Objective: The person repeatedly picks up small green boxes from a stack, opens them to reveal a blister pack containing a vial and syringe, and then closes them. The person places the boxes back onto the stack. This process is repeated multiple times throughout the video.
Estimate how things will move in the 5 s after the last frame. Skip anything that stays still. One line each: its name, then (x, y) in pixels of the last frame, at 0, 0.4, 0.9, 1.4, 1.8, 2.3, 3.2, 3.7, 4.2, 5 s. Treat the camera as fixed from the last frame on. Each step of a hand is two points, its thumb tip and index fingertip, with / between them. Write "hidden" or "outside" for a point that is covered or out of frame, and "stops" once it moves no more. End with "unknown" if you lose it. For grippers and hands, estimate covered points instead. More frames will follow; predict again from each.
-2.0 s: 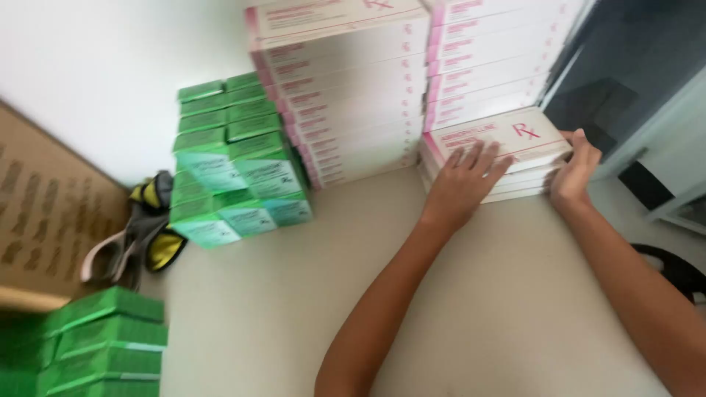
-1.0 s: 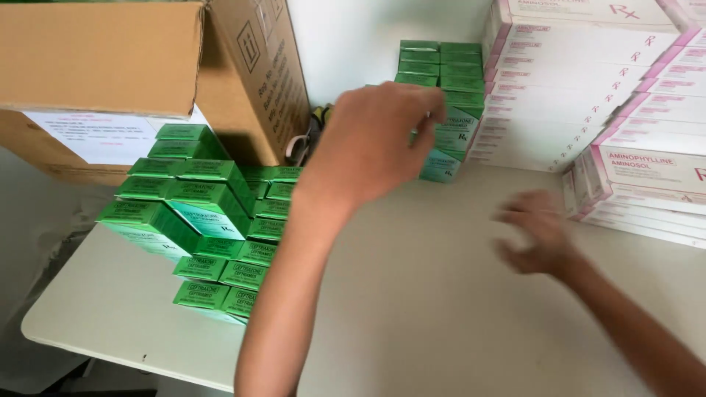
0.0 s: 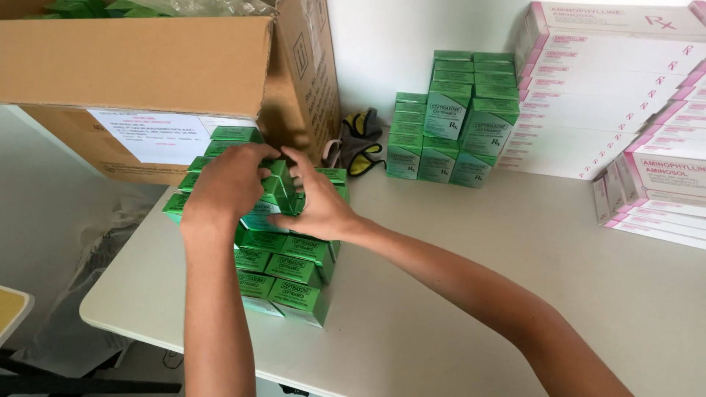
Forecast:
green ceftriaxone box: (270, 201) (310, 173) (394, 184) (415, 197) (506, 227) (528, 229) (532, 234) (534, 228) (547, 219) (553, 230)
green ceftriaxone box: (278, 172) (322, 147) (388, 165) (388, 184) (388, 200) stops
left hand: (255, 175)/(273, 154) (310, 149)/(320, 129) (410, 192)/(400, 161) (393, 197)/(397, 157) (525, 209)/(541, 205) (552, 210)/(566, 205) (556, 214)/(548, 212) (566, 196)/(582, 193) (543, 198)/(537, 194) (534, 220)/(531, 225)
right hand: (269, 226)/(280, 150) (316, 195)/(325, 131) (391, 208)/(403, 159) (433, 214)/(434, 190) (519, 244)/(521, 219) (548, 241)/(547, 216) (544, 244)/(541, 221) (545, 243)/(548, 219) (575, 218)/(580, 207) (581, 215)/(581, 216)

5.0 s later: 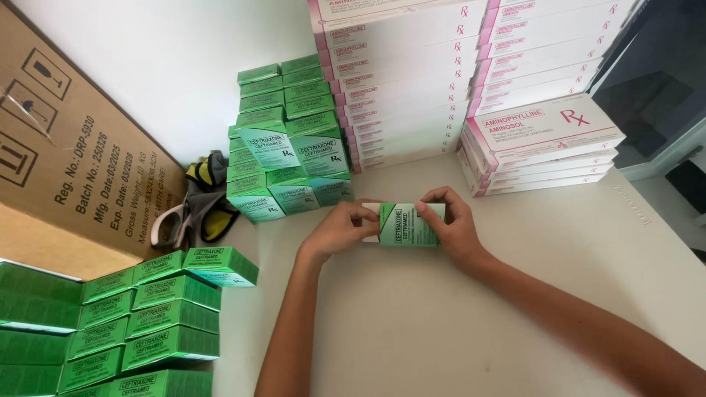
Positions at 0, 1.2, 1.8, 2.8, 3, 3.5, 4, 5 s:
green ceftriaxone box: (410, 224) (416, 220) (424, 212) (411, 248) (412, 246) (405, 263) stops
white plastic tray with vial and ampoule: hidden (374, 218) (372, 195) (389, 225) (385, 230) (382, 227) (388, 228) (425, 204)
folded white paper leaflet: hidden (372, 211) (358, 190) (377, 216) (373, 220) (375, 218) (375, 223) (369, 227)
left hand: (382, 227)/(383, 231) (370, 208)/(360, 223) (357, 189)/(348, 210) (376, 212)/(366, 224) (372, 217)/(363, 229) (374, 212)/(366, 221) (372, 218)/(380, 203) (369, 206)/(370, 208)
right hand: (420, 206)/(424, 205) (433, 197)/(434, 202) (448, 189)/(446, 196) (419, 218)/(416, 212) (418, 218)/(415, 213) (412, 221)/(413, 211) (391, 259)/(397, 196) (401, 237)/(433, 186)

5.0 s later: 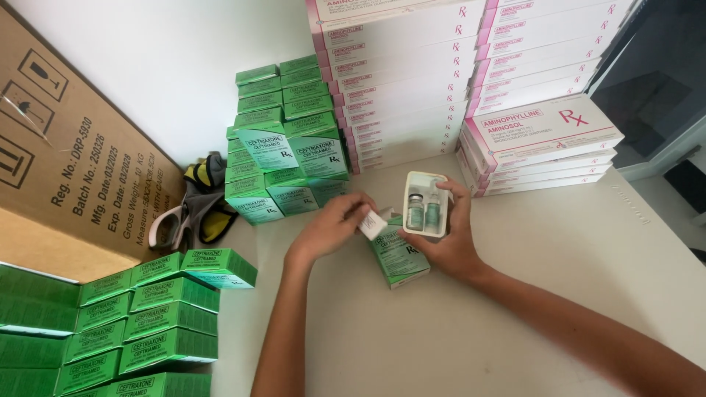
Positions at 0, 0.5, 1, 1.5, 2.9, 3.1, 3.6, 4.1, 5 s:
white plastic tray with vial and ampoule: (426, 204) (418, 206) (410, 199) (410, 200) (412, 205) (414, 207) (412, 204) (409, 203) (418, 212)
folded white paper leaflet: (372, 225) (398, 262) stops
left hand: (370, 206)/(371, 207) (395, 205)/(396, 199) (409, 210)/(404, 182) (416, 216)/(401, 178) (416, 226)/(404, 193) (416, 228)/(404, 191) (417, 224)/(406, 189) (413, 222)/(402, 186) (417, 231)/(412, 194)
right hand: (402, 237)/(434, 185) (401, 239)/(437, 187) (418, 230)/(429, 179) (417, 216)/(407, 203) (424, 212)/(409, 199) (424, 210)/(409, 199) (423, 218)/(414, 194) (420, 217)/(408, 200) (428, 205)/(420, 196)

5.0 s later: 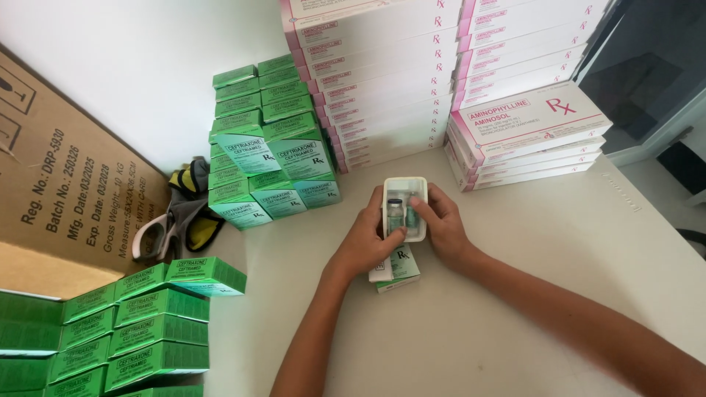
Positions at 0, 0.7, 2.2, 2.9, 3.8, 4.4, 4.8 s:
white plastic tray with vial and ampoule: (405, 208) (402, 209) (401, 209) (390, 195) (396, 197) (394, 199) (389, 198)
folded white paper leaflet: (381, 269) (381, 269) (381, 269) (376, 271) (428, 205) (406, 210) (389, 201)
left hand: (404, 229)/(398, 191) (403, 228)/(396, 191) (402, 229)/(395, 189) (399, 215)/(382, 186) (402, 220)/(388, 188) (384, 214)/(386, 185) (392, 208)/(381, 181)
right hand: (415, 201)/(406, 193) (408, 209)/(403, 193) (406, 210)/(397, 207) (381, 291)/(383, 272) (444, 203)/(444, 200) (411, 218)/(417, 213) (404, 223)/(413, 209)

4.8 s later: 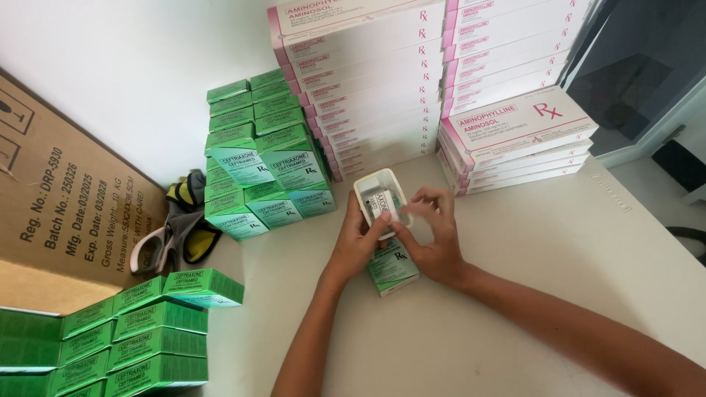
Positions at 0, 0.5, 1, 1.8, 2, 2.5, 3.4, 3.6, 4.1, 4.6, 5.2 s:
green ceftriaxone box: (392, 266) (395, 263) (394, 269) (395, 249) (396, 250) (398, 248) (397, 247) (395, 247) (390, 247) stops
white plastic tray with vial and ampoule: (383, 203) (368, 199) (373, 201) (377, 190) (378, 192) (382, 195) (393, 211) (393, 217) (389, 223) stops
folded white paper leaflet: (381, 206) (365, 203) (373, 205) (379, 197) (379, 199) (384, 202) (395, 219) (395, 224) (393, 230) (388, 232) hidden
left hand: (385, 213)/(374, 186) (371, 210)/(362, 182) (375, 212)/(368, 184) (382, 207)/(366, 158) (383, 207)/(367, 158) (387, 212)/(374, 171) (395, 224)/(392, 188) (391, 232)/(390, 199) (389, 242)/(381, 215) (389, 245)/(383, 218) (393, 235)/(392, 219)
right hand: (397, 227)/(405, 213) (397, 232)/(393, 211) (392, 242)/(384, 233) (400, 235)/(396, 229) (401, 232)/(399, 227) (401, 238)/(410, 218) (401, 245)/(418, 222) (401, 244)/(418, 218) (398, 244)/(417, 223) (397, 246)/(400, 229) (397, 245)/(395, 233)

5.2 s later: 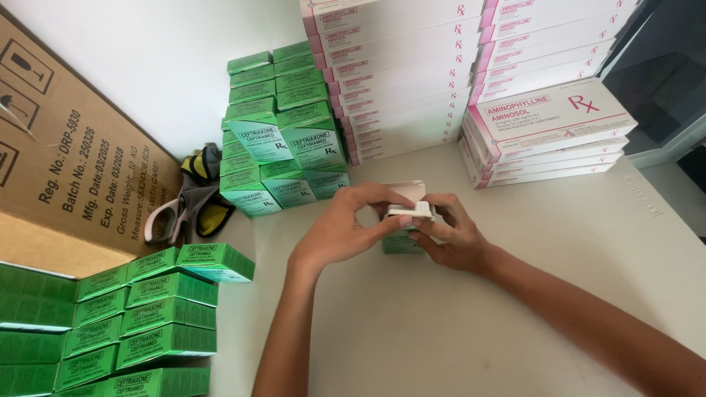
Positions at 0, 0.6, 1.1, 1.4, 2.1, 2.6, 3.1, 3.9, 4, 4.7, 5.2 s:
green ceftriaxone box: (404, 236) (404, 237) (409, 234) (407, 234) (411, 230) (408, 231) (411, 227) (311, 159) (257, 134) (258, 139) (254, 144)
left hand: (410, 222)/(409, 206) (406, 228)/(400, 227) (400, 219)/(403, 213) (388, 219)/(393, 193) (407, 224)/(417, 198) (408, 227)/(411, 213) (408, 238)/(417, 217) (301, 195)/(308, 133) (264, 178)/(251, 115) (244, 167)/(238, 115) (270, 161)/(213, 119)
right hand: (411, 234)/(412, 221) (412, 235)/(416, 229) (416, 235)/(438, 208) (414, 233)/(428, 213) (418, 224)/(431, 209) (421, 223)/(431, 206) (421, 222)/(429, 211) (336, 170)/(342, 117) (317, 172)/(327, 98) (317, 147)/(333, 120) (321, 158)/(332, 123)

